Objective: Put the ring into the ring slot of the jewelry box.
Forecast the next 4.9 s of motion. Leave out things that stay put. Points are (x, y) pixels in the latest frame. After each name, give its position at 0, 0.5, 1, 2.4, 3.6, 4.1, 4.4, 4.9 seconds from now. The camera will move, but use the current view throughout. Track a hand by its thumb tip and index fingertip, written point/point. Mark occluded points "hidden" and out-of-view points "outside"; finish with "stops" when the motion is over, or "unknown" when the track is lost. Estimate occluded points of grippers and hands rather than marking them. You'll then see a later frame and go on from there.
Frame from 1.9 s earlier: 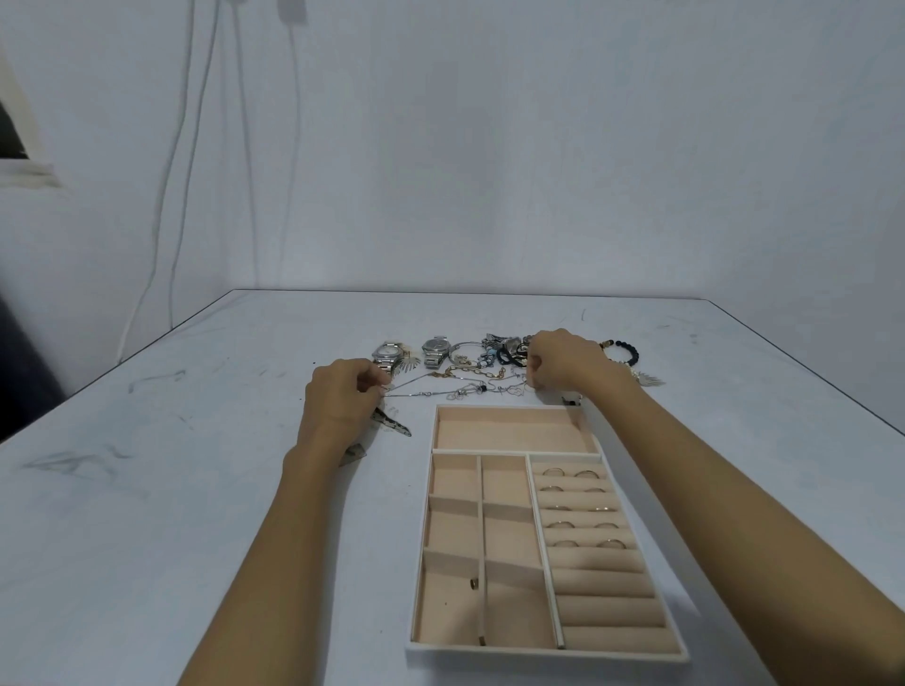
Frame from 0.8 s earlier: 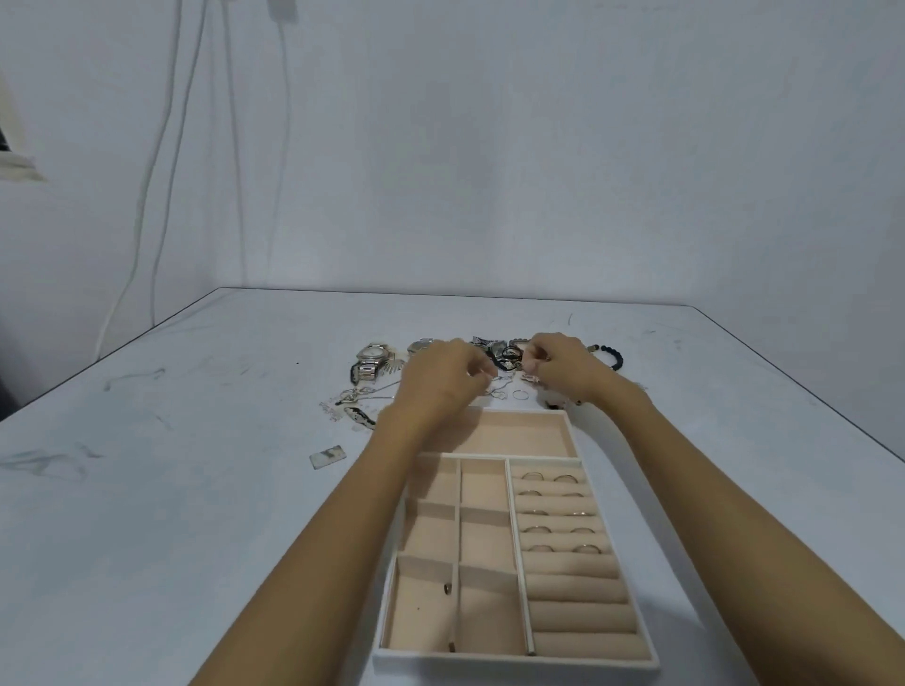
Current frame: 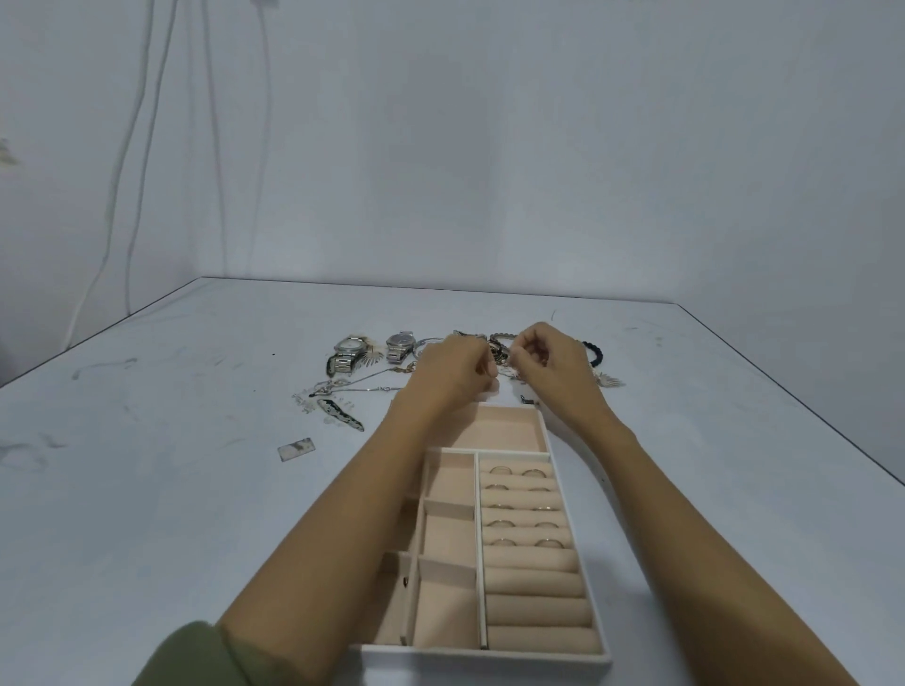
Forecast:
thin metal ring: (509, 369) (490, 385) (547, 555) (552, 567) stops
thin metal ring: hidden (435, 398) (449, 433) (510, 541) (509, 563) stops
thin silver chain: (375, 389) (375, 389) (375, 389) (375, 389) (375, 389) (375, 389) (385, 388) (402, 388)
silver charm bracelet: hidden hidden (596, 388) (596, 388) (596, 388) (596, 388) (583, 383) (567, 376)
left hand: (490, 382)/(491, 374) (424, 408)/(428, 395) (441, 440)/(446, 429) (505, 541)/(509, 519) (509, 564)/(520, 553) (514, 532)/(525, 512) (439, 375)/(448, 371) (385, 382)/(396, 383)
right hand: (519, 352)/(515, 358) (505, 386)/(497, 377) (562, 536)/(543, 545) (585, 510)/(572, 468) (586, 509)/(570, 464) (577, 500)/(565, 480) (589, 388)/(569, 373) (566, 383)/(575, 380)

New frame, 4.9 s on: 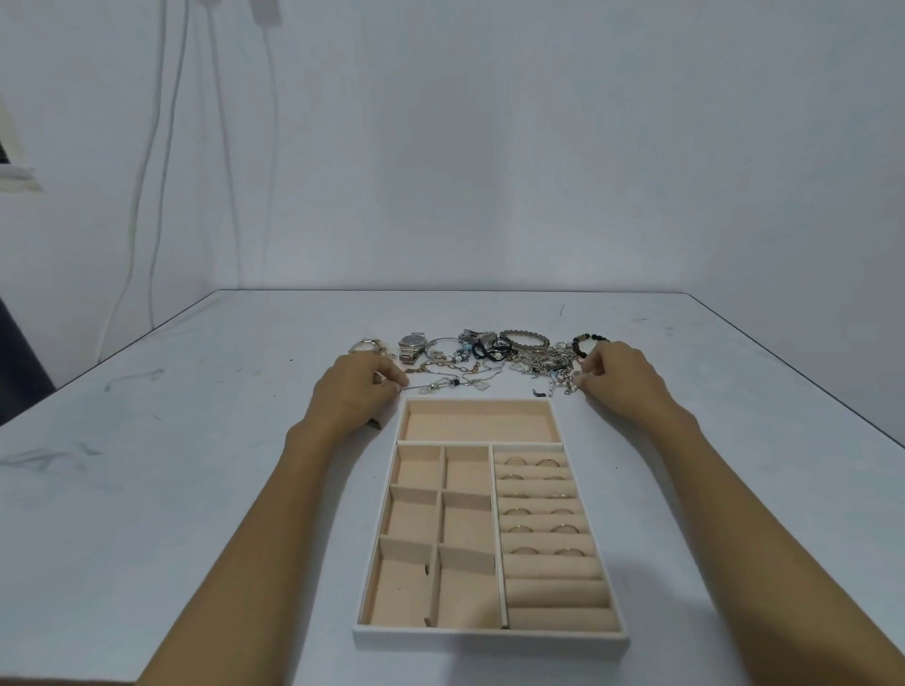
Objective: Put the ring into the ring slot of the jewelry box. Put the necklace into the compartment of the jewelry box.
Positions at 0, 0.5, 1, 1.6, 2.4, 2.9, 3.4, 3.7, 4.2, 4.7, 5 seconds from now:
pearl bead bracelet: hidden hidden hidden hidden hidden (556, 383) (529, 358) (504, 295) (425, 332) (410, 313) (393, 318)
silver chain bracelet with dark plate: hidden hidden hidden (548, 367) (548, 367) (548, 367) (548, 367) (548, 367) (546, 368) (555, 344) (545, 330)
thin silver chain: (416, 386) (376, 391) (382, 394) hidden hidden (390, 399) stops
silver charm bracelet: (577, 368) (580, 358) (583, 369) (605, 365) hidden hidden hidden hidden hidden hidden hidden
left hand: (399, 381)/(409, 382) (348, 360)/(378, 348) (354, 385)/(379, 374) (401, 384)/(412, 386) (407, 378)/(420, 374) (549, 389)/(548, 380) (519, 327)/(533, 325) (498, 246)/(514, 242) (444, 276)/(460, 271) (436, 242)/(448, 231) (412, 239)/(424, 223)
right hand: (577, 376)/(585, 372) (577, 366)/(574, 351) (578, 375)/(586, 381) (598, 336)/(594, 336) (578, 384)/(580, 371) (595, 378)/(579, 375) (575, 365)/(557, 365) (568, 367)/(546, 367) (585, 378)/(557, 379) (566, 313)/(566, 306) (567, 279)/(567, 263)

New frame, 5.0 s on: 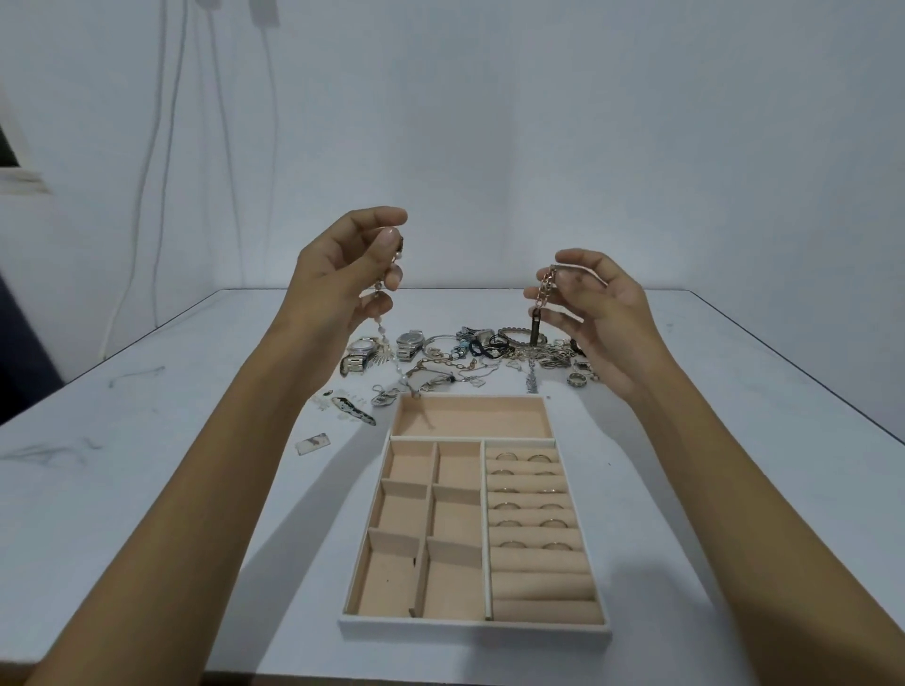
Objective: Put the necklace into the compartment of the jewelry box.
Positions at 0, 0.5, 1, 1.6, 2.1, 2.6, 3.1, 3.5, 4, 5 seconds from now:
pearl bead bracelet: (380, 314) (371, 326) (388, 377) (395, 378) (406, 389) (396, 413) (416, 440) (422, 441) (405, 454) (420, 466)
silver chain bracelet with dark plate: (536, 325) (572, 307) (507, 289) (494, 327) (490, 328) (484, 339) (477, 342) (485, 348) (484, 351) (458, 348)
left hand: (399, 235)/(411, 220) (385, 236)/(394, 216) (377, 292)/(384, 270) (391, 304)/(398, 285) (406, 303)/(412, 283) (403, 338)/(413, 324) (435, 369)/(449, 360) (412, 376)/(425, 368) (397, 402)/(400, 388) (415, 451)/(421, 453)
right hand: (557, 275)/(558, 259) (575, 218)/(576, 199) (508, 178)/(510, 154) (494, 224)/(496, 201) (493, 225)/(495, 203) (488, 242)/(488, 221) (478, 246)/(479, 228) (491, 256)/(490, 238) (489, 258)/(489, 238) (466, 250)/(465, 228)

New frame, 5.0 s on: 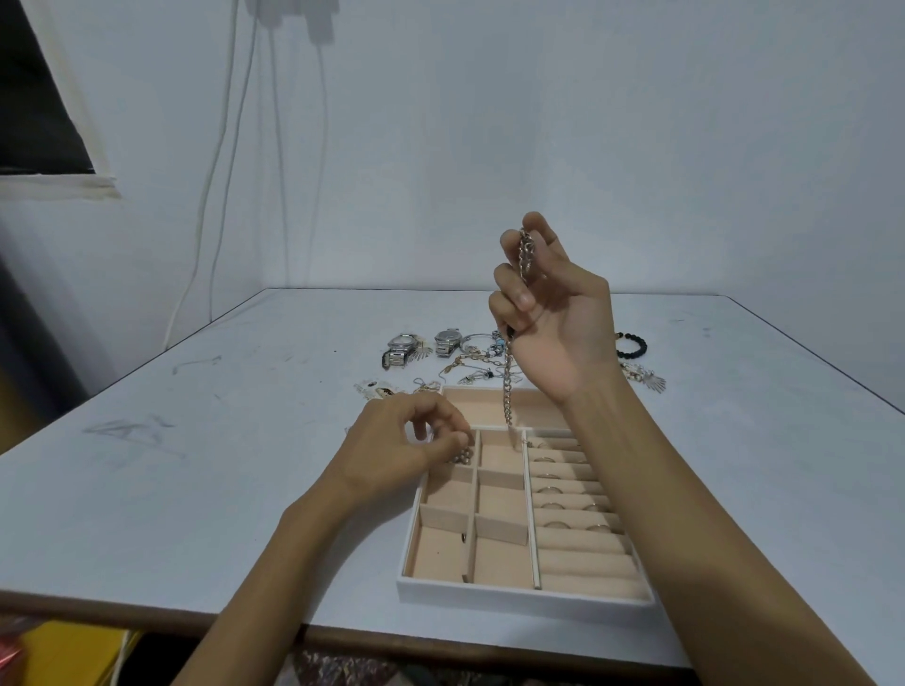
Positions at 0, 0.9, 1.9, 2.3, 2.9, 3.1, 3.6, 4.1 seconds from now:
silver chain bracelet with dark plate: (511, 337) (498, 323) (515, 357) (485, 389) (520, 428) (493, 433) (494, 454) (499, 456)
left hand: (463, 437)/(469, 437) (463, 443)/(465, 446) (437, 411)/(450, 409) (412, 427)/(413, 397) stops
right hand: (522, 245)/(521, 224) (505, 227)/(503, 205) (514, 270)/(511, 253) (471, 315)/(466, 297) (478, 370)/(469, 366) (474, 376)/(465, 370) (489, 413)/(473, 413) (499, 435)/(482, 427)

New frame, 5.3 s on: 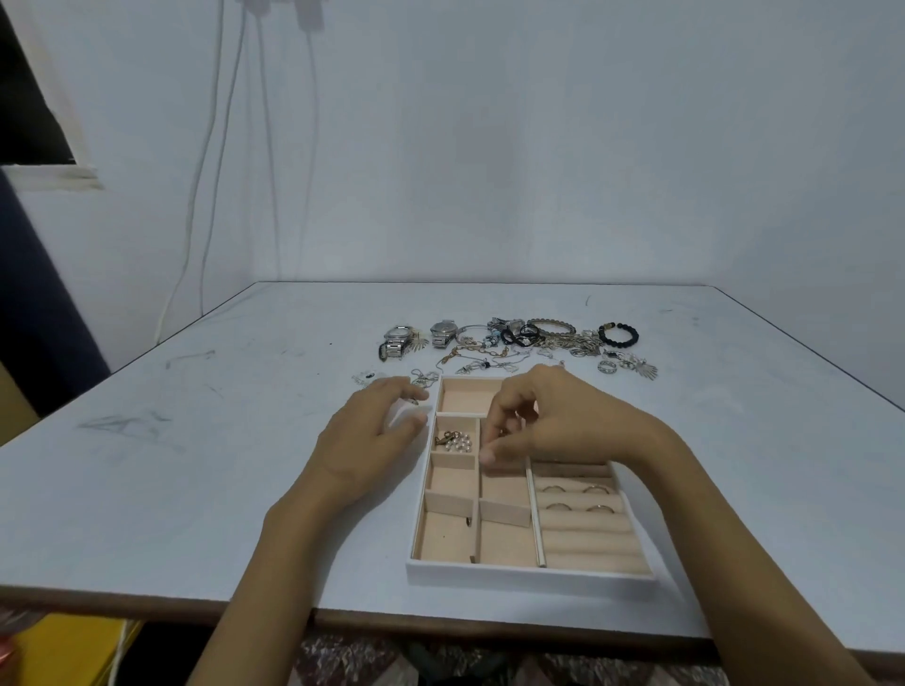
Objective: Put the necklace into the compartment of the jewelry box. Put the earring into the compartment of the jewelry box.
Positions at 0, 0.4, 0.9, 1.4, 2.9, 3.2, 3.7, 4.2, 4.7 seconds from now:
thin silver chain: (423, 376) (423, 376) (423, 376) (423, 376) (409, 366) (383, 349) (389, 352) (396, 357) (404, 352)
thin bracelet with black charm: (484, 365) (484, 365) (484, 365) (484, 365) (484, 365) (484, 365) (476, 364) (493, 339) (514, 296)
left hand: (426, 409)/(434, 397) (466, 501)/(451, 493) (465, 502)/(449, 500) (465, 502)/(453, 502) (390, 358)/(402, 363) (378, 313)/(390, 322) (378, 324)/(394, 325) (385, 329)/(400, 331) (391, 328)/(402, 320)
right hand: (475, 459)/(485, 449) (493, 468)/(492, 456) (492, 467)/(492, 456) (494, 468)/(495, 459) (567, 364)/(563, 376) (540, 346)/(539, 354) (487, 362)/(476, 357) (501, 327)/(498, 325) (521, 294)/(522, 290)

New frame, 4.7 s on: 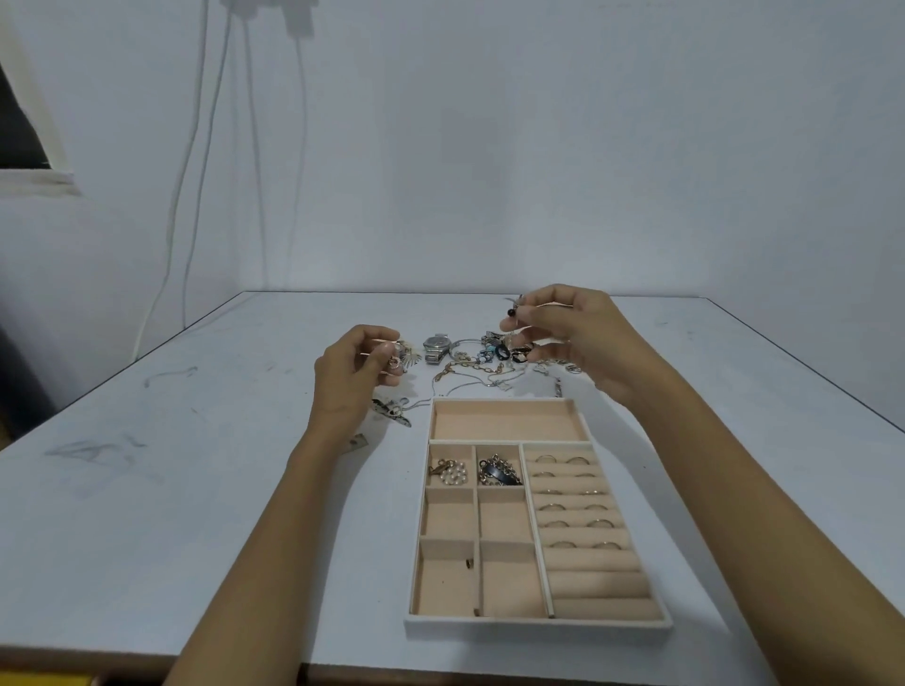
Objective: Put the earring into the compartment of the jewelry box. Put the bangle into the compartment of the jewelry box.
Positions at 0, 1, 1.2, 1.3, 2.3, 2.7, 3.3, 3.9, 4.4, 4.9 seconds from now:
thin silver chain: (396, 371) (453, 507) (450, 512) (450, 516) (440, 519) stops
thin bracelet with black charm: (512, 317) (501, 463) (505, 486) (508, 489) (512, 518) stops
small dangling silver earring: hidden (357, 412) (357, 412) (357, 412) hidden hidden hidden (381, 392) (385, 377) (420, 422)
left hand: (383, 347)/(394, 338) (466, 485)/(458, 459) (468, 498)/(460, 477) (469, 503)/(460, 481) (363, 435)/(374, 412) (383, 394)/(384, 390) (388, 391)/(386, 395) (377, 375)/(388, 368) (374, 355)/(386, 359) (410, 399)/(421, 407)
right hand: (519, 315)/(520, 311) (507, 461)/(502, 452) (505, 475)/(500, 466) (510, 483)/(502, 473) (508, 486)/(497, 475) (555, 388)/(544, 384) (567, 381)/(555, 377) (598, 388)/(598, 380) (606, 376)/(598, 377) (593, 363)/(591, 365)

